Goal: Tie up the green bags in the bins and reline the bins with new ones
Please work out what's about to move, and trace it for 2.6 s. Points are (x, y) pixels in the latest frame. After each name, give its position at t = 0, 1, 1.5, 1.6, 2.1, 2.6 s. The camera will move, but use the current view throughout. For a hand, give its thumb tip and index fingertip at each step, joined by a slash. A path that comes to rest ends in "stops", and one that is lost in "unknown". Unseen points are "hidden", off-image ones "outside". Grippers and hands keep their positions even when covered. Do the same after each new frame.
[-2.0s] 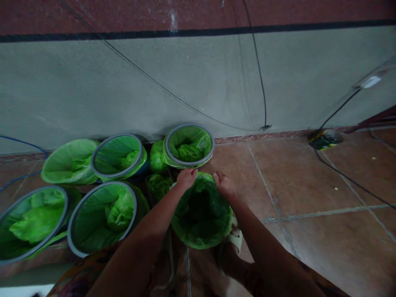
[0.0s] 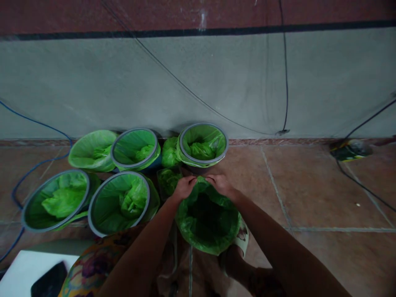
left hand: (196, 180)/(198, 181) (184, 178)/(186, 180) (187, 190)/(187, 187) (186, 191)/(188, 187) (189, 182)/(189, 184) (188, 188)/(188, 184)
right hand: (206, 179)/(204, 180) (210, 175)/(209, 171) unknown

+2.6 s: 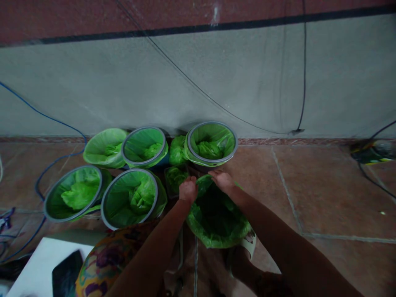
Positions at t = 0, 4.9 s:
dark round waste bin: (219, 213) outside
green plastic bin liner: (219, 211) outside
left hand: (196, 186)/(195, 183) outside

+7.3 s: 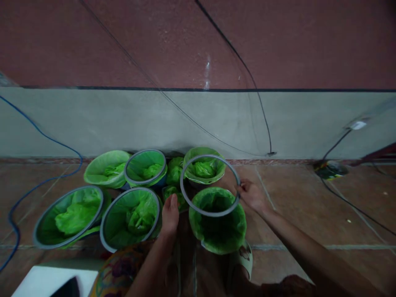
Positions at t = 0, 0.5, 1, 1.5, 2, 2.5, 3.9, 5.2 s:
grey plastic bin rim ring: (210, 186) (225, 218) (224, 218) (225, 215) (225, 219) (223, 216) hidden (226, 219)
left hand: (176, 196)/(179, 198) (194, 201)/(194, 205) (194, 205)/(192, 208) (194, 204)/(191, 204) (194, 210)/(193, 210) (192, 206)/(191, 207) unknown
right hand: (237, 187)/(235, 186) (245, 211)/(244, 208) (243, 212)/(243, 209) (244, 209)/(244, 207) (244, 211)/(244, 209) (241, 209)/(242, 206) unknown

